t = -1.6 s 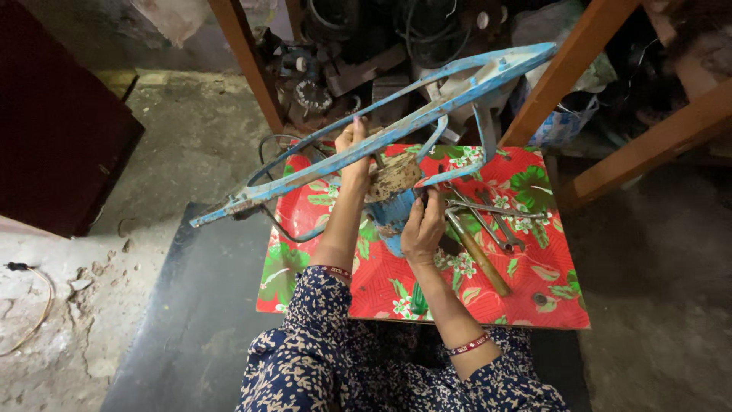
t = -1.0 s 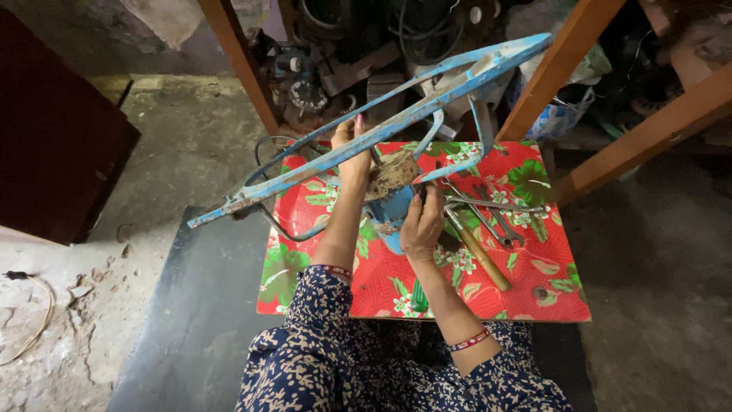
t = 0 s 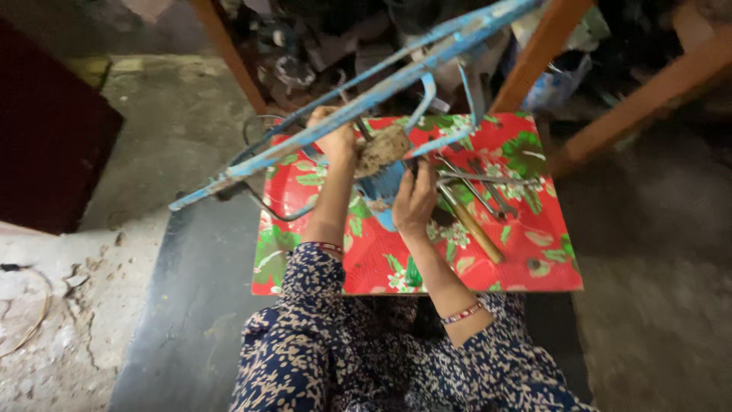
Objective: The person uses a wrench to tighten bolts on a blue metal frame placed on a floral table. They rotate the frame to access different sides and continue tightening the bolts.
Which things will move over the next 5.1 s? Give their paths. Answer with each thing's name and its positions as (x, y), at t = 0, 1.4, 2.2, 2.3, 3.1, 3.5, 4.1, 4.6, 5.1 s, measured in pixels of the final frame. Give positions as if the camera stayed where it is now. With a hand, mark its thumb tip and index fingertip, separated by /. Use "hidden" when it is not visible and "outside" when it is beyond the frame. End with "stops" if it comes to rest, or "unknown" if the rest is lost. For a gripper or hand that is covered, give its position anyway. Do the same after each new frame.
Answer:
small dark piece of sandpaper: (412, 167) (433, 210) (462, 179) (449, 178) (428, 183) (425, 201) hidden hidden hidden
left hand: (345, 105)/(340, 109) (348, 87)/(341, 119) (353, 89)/(350, 120) (354, 89)/(349, 122) (352, 95)/(349, 121) (345, 90)/(350, 94) (347, 93)/(354, 102) (350, 90)/(354, 87) (349, 93)/(349, 82)
right hand: (408, 171)/(415, 154) (430, 214)/(435, 199) (454, 174)/(459, 170) (439, 168)/(441, 158) (425, 203)/(420, 189) (415, 206)/(419, 186) (423, 199)/(421, 190) (426, 197)/(425, 185) (426, 196)/(425, 182)

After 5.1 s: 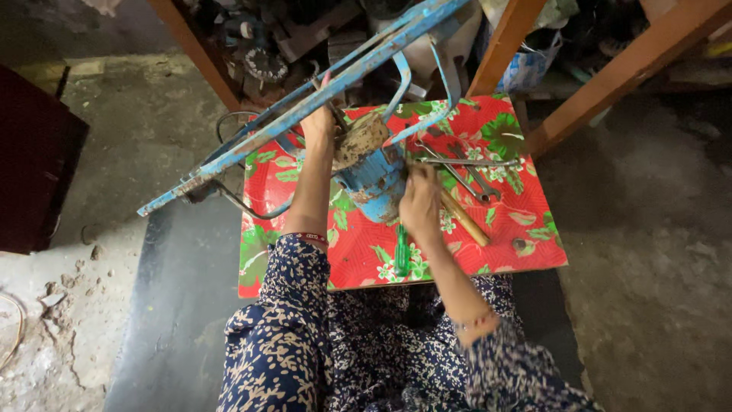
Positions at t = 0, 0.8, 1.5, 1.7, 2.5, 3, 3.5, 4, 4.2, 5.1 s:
left hand: (328, 84)/(326, 74) (327, 82)/(328, 82) (329, 80)/(337, 101) (326, 82)/(336, 103) (328, 83)/(338, 83) (334, 81)/(341, 106) (332, 82)/(340, 102) (360, 118)/(345, 123) (356, 120)/(350, 129) (356, 120)/(352, 130)
right hand: (411, 185)/(409, 171) (406, 181)/(404, 173) (406, 178)/(408, 170) (406, 181)/(406, 169) (391, 172)/(396, 147) (394, 170)/(405, 145) (383, 162)/(393, 152) (402, 174)/(401, 150) (415, 137)/(407, 126) (397, 142)/(383, 117)

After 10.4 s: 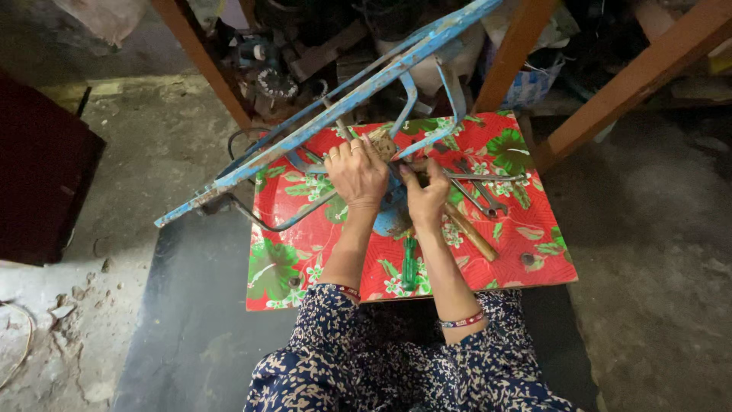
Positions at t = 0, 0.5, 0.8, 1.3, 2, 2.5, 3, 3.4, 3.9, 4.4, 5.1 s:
right hand: (401, 167)/(410, 169) (402, 163)/(408, 168) (405, 161)/(410, 166) (404, 162)/(406, 165) (406, 160)/(412, 170) (410, 162)/(413, 176) (423, 163)/(425, 162) (404, 163)/(413, 164) (402, 165)/(408, 173) (404, 160)/(407, 168) (403, 171)/(411, 177)

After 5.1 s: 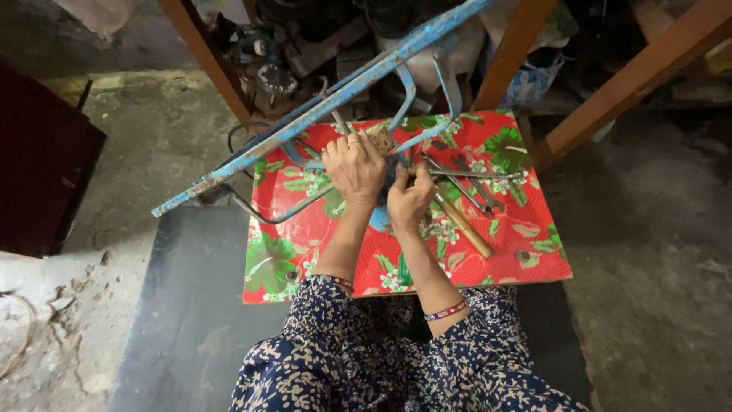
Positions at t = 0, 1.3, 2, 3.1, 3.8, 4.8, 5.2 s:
small dark piece of sandpaper: (409, 177) (407, 171) (410, 175) (405, 161) stops
right hand: (401, 166)/(409, 173) (404, 154)/(408, 161) (406, 153)/(410, 163) (402, 161)/(407, 160) (398, 164)/(401, 161) stops

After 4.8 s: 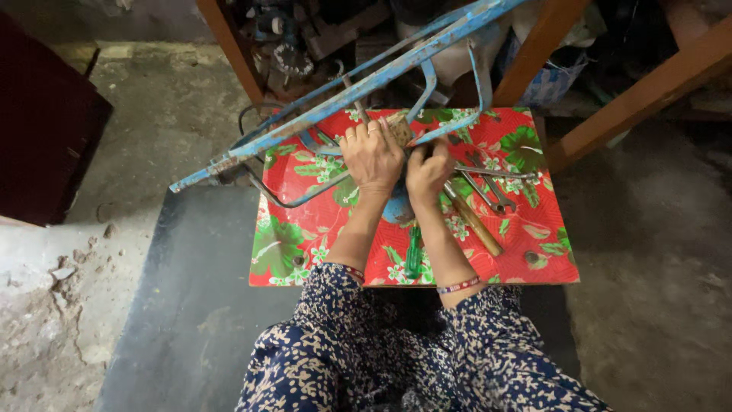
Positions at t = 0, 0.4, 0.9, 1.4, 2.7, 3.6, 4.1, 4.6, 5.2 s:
small dark piece of sandpaper: (427, 150) (426, 152) (446, 172) hidden hidden hidden hidden hidden hidden
left hand: (384, 123)/(379, 132) (385, 122)/(379, 130) (421, 211)/(399, 178) (400, 226)/(388, 188) stops
right hand: (423, 150)/(423, 149) (422, 147)/(422, 146) (435, 158)/(440, 169) (390, 158)/(388, 144) (401, 161)/(390, 151) (413, 183)/(406, 167) (412, 166)/(406, 156) (400, 195)/(413, 175) (400, 200)/(420, 177)

